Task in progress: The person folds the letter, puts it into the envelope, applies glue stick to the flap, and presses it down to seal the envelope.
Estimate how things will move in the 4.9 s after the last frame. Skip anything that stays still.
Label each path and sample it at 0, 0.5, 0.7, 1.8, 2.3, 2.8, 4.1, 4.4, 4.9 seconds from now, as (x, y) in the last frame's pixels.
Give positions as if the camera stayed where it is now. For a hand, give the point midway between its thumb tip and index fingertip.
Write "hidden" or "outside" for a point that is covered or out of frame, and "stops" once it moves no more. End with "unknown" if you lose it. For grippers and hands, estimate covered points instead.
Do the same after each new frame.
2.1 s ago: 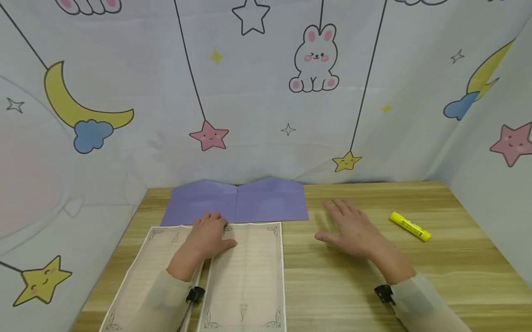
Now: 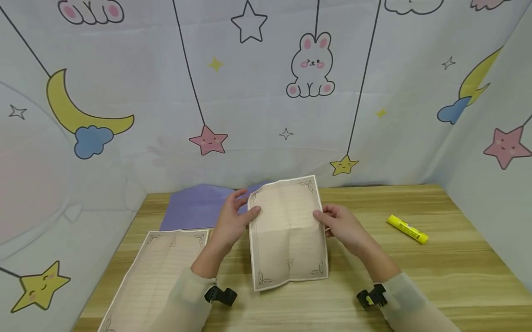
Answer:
cream lined letter paper: (288, 231) (293, 221) (294, 223) (291, 218) (295, 227) (310, 243) (297, 223) (291, 229) (286, 224)
left hand: (250, 198) (260, 213) (261, 215) (262, 215) (261, 218) (270, 234) (271, 226) (265, 220) (262, 215)
right hand: (308, 212) (314, 205) (316, 204) (313, 212) (318, 210) (316, 208) (314, 205) (309, 214) (305, 219)

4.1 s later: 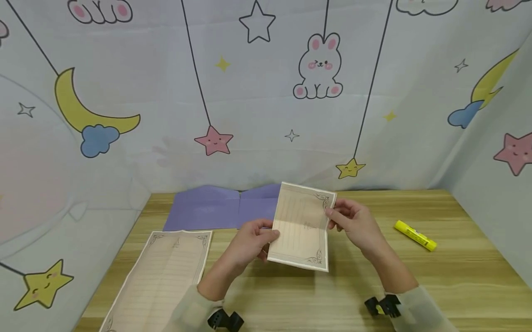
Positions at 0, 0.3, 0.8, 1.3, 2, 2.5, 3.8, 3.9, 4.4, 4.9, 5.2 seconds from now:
cream lined letter paper: (302, 227) (296, 232) (290, 227) (297, 238) (305, 234) (301, 251) (281, 209) (284, 209) (300, 217) (307, 215) (319, 220)
left hand: (275, 229) (269, 223) (266, 217) (285, 227) (284, 232) (290, 234) (254, 214) (259, 216) (274, 227) (256, 215) (249, 210)
right hand: (320, 209) (315, 218) (310, 223) (299, 221) (307, 221) (296, 234) (306, 216) (301, 218) (304, 219) (315, 215) (327, 216)

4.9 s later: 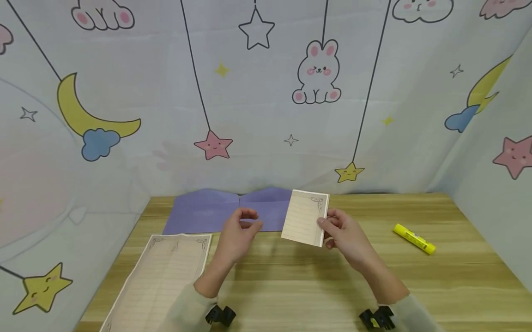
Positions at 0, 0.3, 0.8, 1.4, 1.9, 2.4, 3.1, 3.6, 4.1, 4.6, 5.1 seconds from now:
cream lined letter paper: (305, 218) (318, 222) (328, 225) (331, 221) (326, 214) (322, 214) (318, 211) (313, 204) (309, 211) (307, 222) (305, 222)
purple envelope: (269, 210) (269, 210) (272, 213) (276, 237) (271, 259) (272, 259) (259, 239) (272, 236) (275, 237) (281, 235) (282, 232)
left hand: (255, 217) (248, 212) (250, 217) (252, 236) (245, 241) (245, 245) (236, 209) (250, 206) (256, 205) (260, 206) (263, 209)
right hand: (313, 218) (325, 219) (336, 221) (339, 218) (333, 210) (330, 211) (326, 207) (321, 204) (318, 209) (313, 218) (308, 219)

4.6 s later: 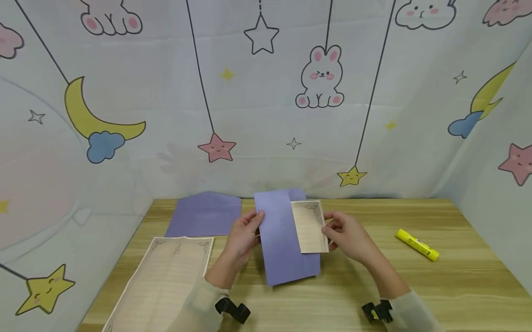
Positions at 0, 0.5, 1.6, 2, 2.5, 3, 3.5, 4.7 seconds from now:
purple envelope: (285, 237) (288, 234) (295, 224) (299, 224) (303, 227) (304, 227) (304, 229) (283, 211)
left hand: (263, 210) (265, 212) (268, 214) (271, 216) (274, 216) (274, 216) (277, 221) (262, 216)

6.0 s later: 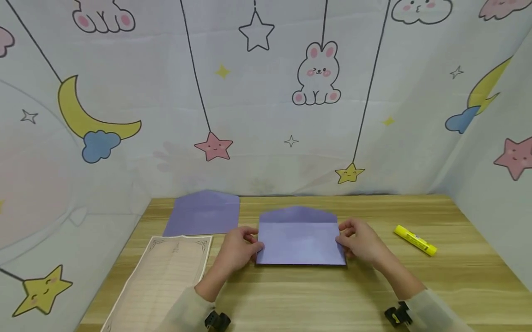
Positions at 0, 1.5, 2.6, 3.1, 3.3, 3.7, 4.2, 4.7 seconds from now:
yellow glue stick: (416, 241) (416, 241) (407, 236) (405, 235) (398, 228) (353, 222) (306, 225) (293, 230)
yellow glue stick cap: (401, 231) (401, 231) (398, 231) (399, 231) (391, 224) (354, 209) (314, 214) (305, 223)
left hand: (257, 237) (256, 221) (257, 215) (259, 217) (259, 216) (261, 217) (272, 224) (286, 232)
right hand: (332, 233) (346, 231) (394, 232) (396, 232) (386, 225) (345, 208) (305, 215) (295, 224)

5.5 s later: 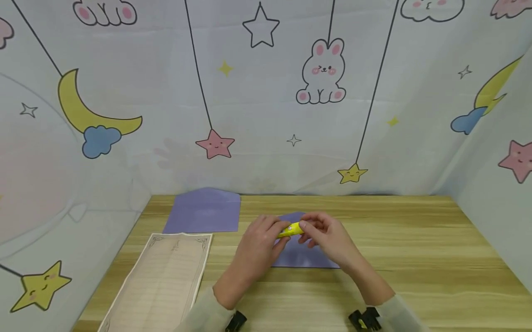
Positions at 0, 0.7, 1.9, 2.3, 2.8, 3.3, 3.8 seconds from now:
yellow glue stick cap: (299, 227) (299, 228) (300, 228) (302, 229) (303, 229) (305, 228) (320, 218)
right hand: (295, 220) (292, 226) (293, 225) (293, 228) (293, 226) (297, 227) (311, 216)

